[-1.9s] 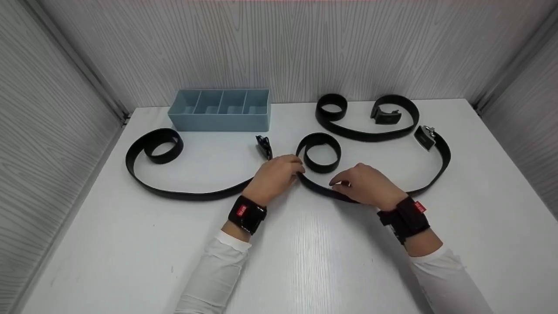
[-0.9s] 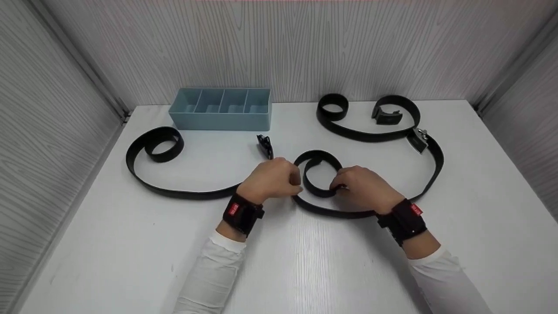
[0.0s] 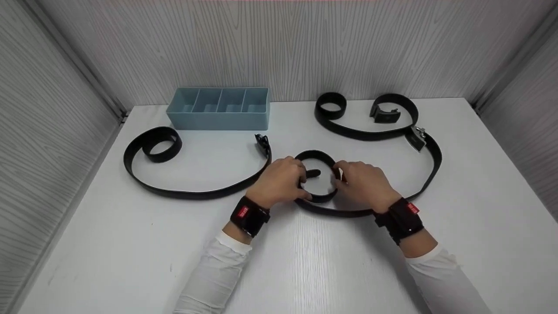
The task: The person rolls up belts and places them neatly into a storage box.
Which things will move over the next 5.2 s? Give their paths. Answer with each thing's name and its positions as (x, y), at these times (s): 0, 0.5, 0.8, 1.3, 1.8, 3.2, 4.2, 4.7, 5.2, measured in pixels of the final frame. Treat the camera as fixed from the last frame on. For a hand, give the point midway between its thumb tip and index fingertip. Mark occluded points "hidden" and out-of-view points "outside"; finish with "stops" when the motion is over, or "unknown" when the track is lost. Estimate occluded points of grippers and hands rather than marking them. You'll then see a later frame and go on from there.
black leather belt with silver buckle: (321, 199) (323, 197) (323, 193) (323, 179) (319, 175) (319, 178) (316, 174) (312, 175) (314, 186)
left hand: (303, 187) (312, 182) (315, 180) (312, 168) (310, 164) (312, 160) (303, 162) (296, 160) (300, 166)
right hand: (331, 171) (338, 177) (330, 165) (327, 154) (325, 156) (322, 156) (321, 152) (318, 154) (315, 161)

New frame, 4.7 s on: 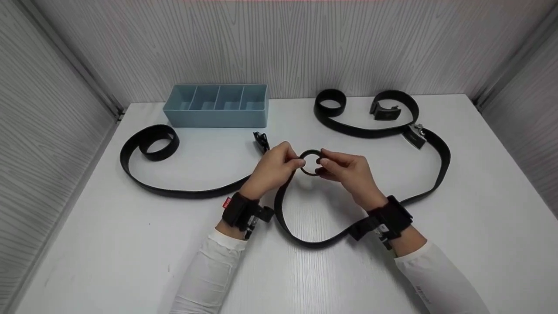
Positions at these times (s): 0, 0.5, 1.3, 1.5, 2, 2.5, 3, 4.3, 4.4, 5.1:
black leather belt with silver buckle: (311, 174) (314, 185) (312, 181) (313, 188) (314, 181) (313, 183) (315, 175) (311, 177) stops

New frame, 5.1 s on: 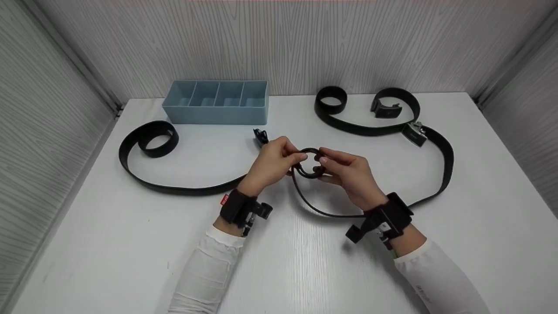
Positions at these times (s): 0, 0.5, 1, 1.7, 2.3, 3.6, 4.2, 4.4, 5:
black leather belt with silver buckle: (310, 175) (308, 188) (312, 174) (308, 188) (310, 177) (308, 187) (311, 175) (310, 176) (309, 188)
left hand: (299, 152) (299, 162) (300, 152) (299, 163) (296, 156) (297, 163) (298, 153) (297, 154) (299, 163)
right hand: (318, 150) (311, 161) (319, 148) (312, 159) (317, 150) (312, 158) (319, 148) (318, 149) (313, 160)

